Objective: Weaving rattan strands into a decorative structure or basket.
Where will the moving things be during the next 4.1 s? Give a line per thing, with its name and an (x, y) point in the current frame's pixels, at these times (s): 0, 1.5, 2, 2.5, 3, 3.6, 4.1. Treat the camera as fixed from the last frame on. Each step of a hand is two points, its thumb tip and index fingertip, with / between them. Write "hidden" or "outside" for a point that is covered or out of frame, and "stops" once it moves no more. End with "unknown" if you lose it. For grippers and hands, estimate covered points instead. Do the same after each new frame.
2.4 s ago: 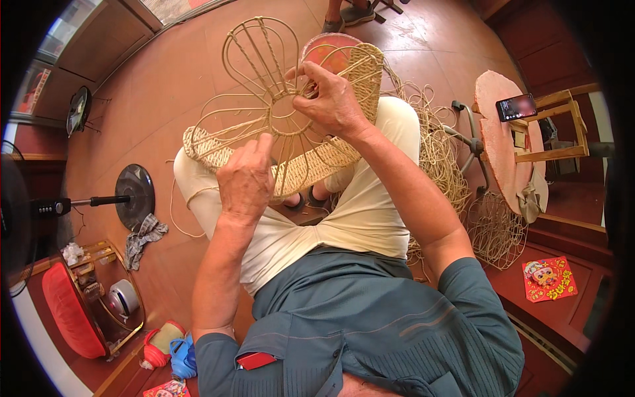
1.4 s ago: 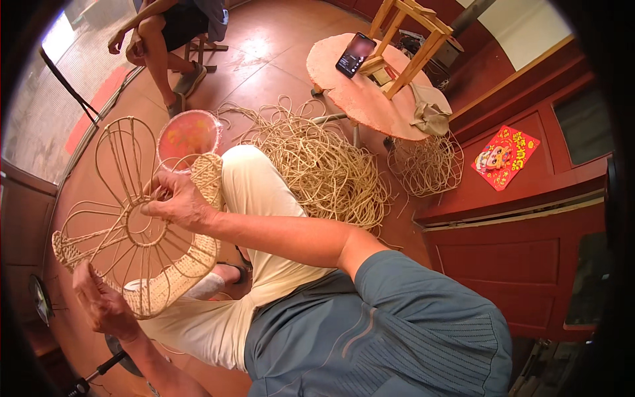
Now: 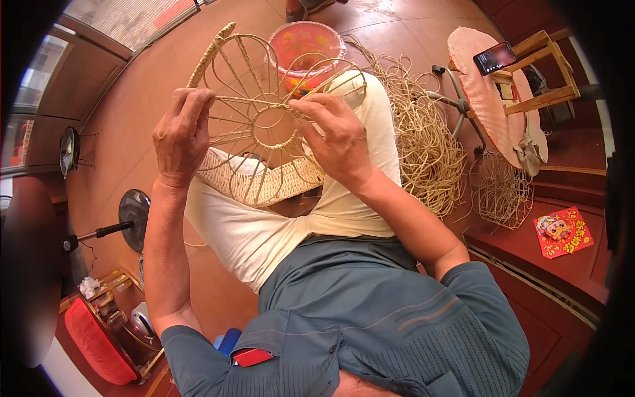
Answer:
woven rattan frame with petal loops: (272, 127) (270, 121) (283, 122) (273, 121) (265, 118) (251, 123) (255, 122)
long rattan weaving strand: (243, 100) (273, 89) (284, 87) (266, 106) (222, 44) (199, 59) (229, 104)
left hand: (207, 100)/(209, 93) (265, 76)/(263, 70) (275, 87)/(278, 83) (251, 116)/(244, 118) (205, 58)/(191, 59) (231, 80)/(224, 78) (226, 110)/(221, 108)
right hand: (303, 121)/(298, 103) (283, 103)/(284, 100) (287, 101)/(287, 97) (289, 105)/(288, 94) (281, 126)/(269, 96) (268, 130)/(257, 99) (263, 128)/(258, 102)

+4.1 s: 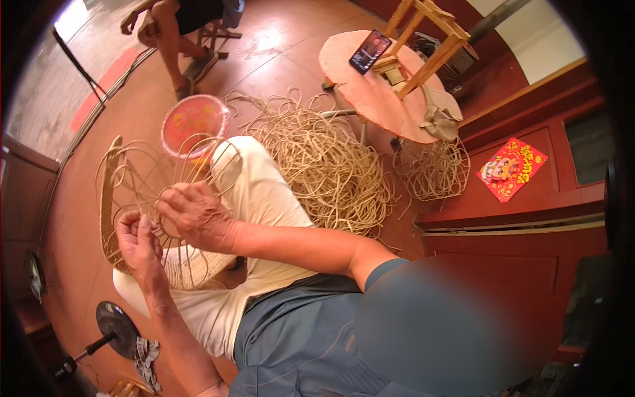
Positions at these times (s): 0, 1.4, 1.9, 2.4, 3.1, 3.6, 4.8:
long rattan weaving strand: (144, 206) (109, 222) (97, 241) (155, 228) (138, 238) (140, 226) (169, 327)
left hand: (143, 213)/(139, 212) (130, 233)/(129, 213) (123, 239)/(124, 224) (190, 254)/(186, 243) (127, 254)/(124, 250) (141, 253)/(135, 240) (167, 380)/(164, 373)
right hand: (178, 219)/(163, 199) (182, 227)/(156, 211) (178, 229)/(153, 219) (182, 214)/(166, 207) (166, 218)/(166, 204) (167, 219)/(167, 204) (167, 215)/(144, 185)

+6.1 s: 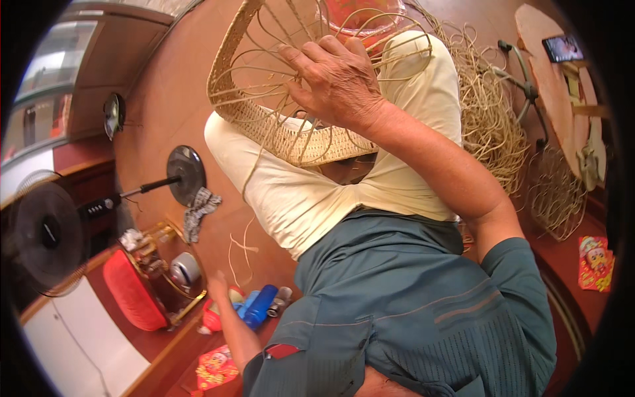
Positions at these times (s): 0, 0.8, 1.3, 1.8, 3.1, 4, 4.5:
woven rattan frame with petal loops: (296, 81) (313, 81) (314, 83) (314, 84) (317, 84) (319, 50) outside
long rattan weaving strand: (248, 184) (275, 175) (253, 188) (292, 123) (265, 145) (308, 111) (247, 111)
left hand: (210, 271)/(208, 275) (339, 124)/(340, 121) (304, 131)/(303, 126) (285, 130)/(285, 123) (357, 123)/(349, 120) (308, 138)/(311, 126) (203, 229)/(196, 226)
right hand: (303, 72)/(299, 45) (319, 76)/(306, 51) (316, 85)/(314, 60) (313, 85)/(316, 59) (331, 67)/(302, 59) (308, 38)/(301, 34) outside

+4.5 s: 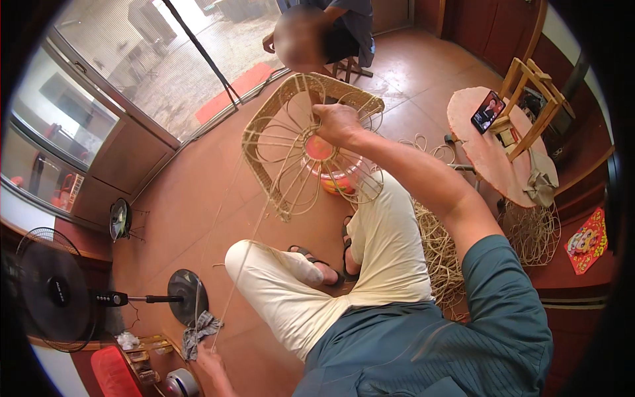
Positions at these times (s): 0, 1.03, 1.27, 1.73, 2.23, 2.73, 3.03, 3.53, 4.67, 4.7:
woven rattan frame with petal loops: (316, 147) (301, 224) (295, 228) (299, 231) (302, 230) (298, 230) (296, 229) (294, 224) stops
long rattan weaving strand: (248, 248) (257, 229) (262, 229) (261, 238) (264, 245) (257, 205) (271, 192) (271, 204) (217, 197) (217, 194)
left hand: (214, 347)/(207, 344) (235, 235)/(228, 224) (251, 249)/(244, 237) (235, 234)/(237, 237) (246, 260)/(246, 266) (231, 196)/(228, 201) (259, 159)/(252, 159) (268, 203)/(262, 202) (186, 210)/(178, 198) (203, 216)/(198, 204)
right hand: (319, 126)/(318, 118) (312, 230)/(319, 217) (308, 232)/(316, 217) (362, 250)/(351, 225) (337, 244)/(324, 234) (309, 238)/(295, 213) (306, 238)/(291, 210) (298, 238)/(286, 217) (301, 237)/(279, 218) (300, 237)/(279, 218)

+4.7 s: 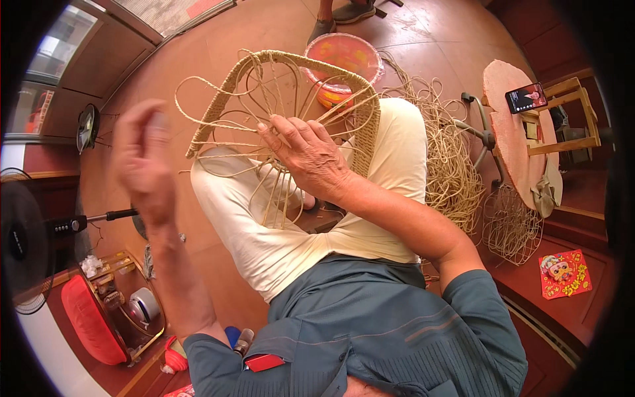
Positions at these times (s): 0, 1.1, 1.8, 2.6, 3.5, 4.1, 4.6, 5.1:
long rattan weaving strand: (187, 87) (186, 99) (238, 171) (257, 173) (213, 145) (217, 123) (202, 154) (276, 185)
left hand: (161, 117)/(156, 101) (205, 133)/(212, 124) (232, 195)/(242, 180) (241, 204)/(249, 182) (206, 165)/(210, 153) (214, 168)/(211, 148) (214, 178)/(216, 171) (280, 204)/(281, 201)
right hand: (286, 153)/(263, 126) (269, 155)/(255, 129) (269, 162)/(255, 142) (270, 148)/(262, 117) (266, 144)/(258, 111) (263, 146)/(258, 112) (253, 152)/(248, 121) (274, 147)/(262, 119)

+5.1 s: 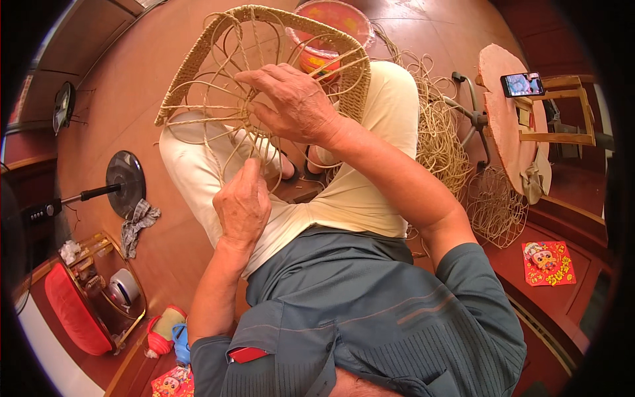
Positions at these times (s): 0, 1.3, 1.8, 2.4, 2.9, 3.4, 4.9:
long rattan weaving strand: (255, 149) (222, 147) (221, 147) (245, 150) (254, 155) (262, 154) (168, 178)
left hand: (259, 170)/(260, 166) (216, 163)/(216, 154) (223, 154)/(216, 159) (258, 162)/(254, 158) (273, 170)/(270, 171) (276, 170)/(274, 171) (134, 199)/(130, 192)
right hand: (254, 107)/(242, 77) (238, 129)/(227, 73) (236, 129)/(225, 73) (236, 129)/(224, 74) (237, 118)/(222, 97) (235, 106)/(234, 99) (270, 75)/(280, 51)

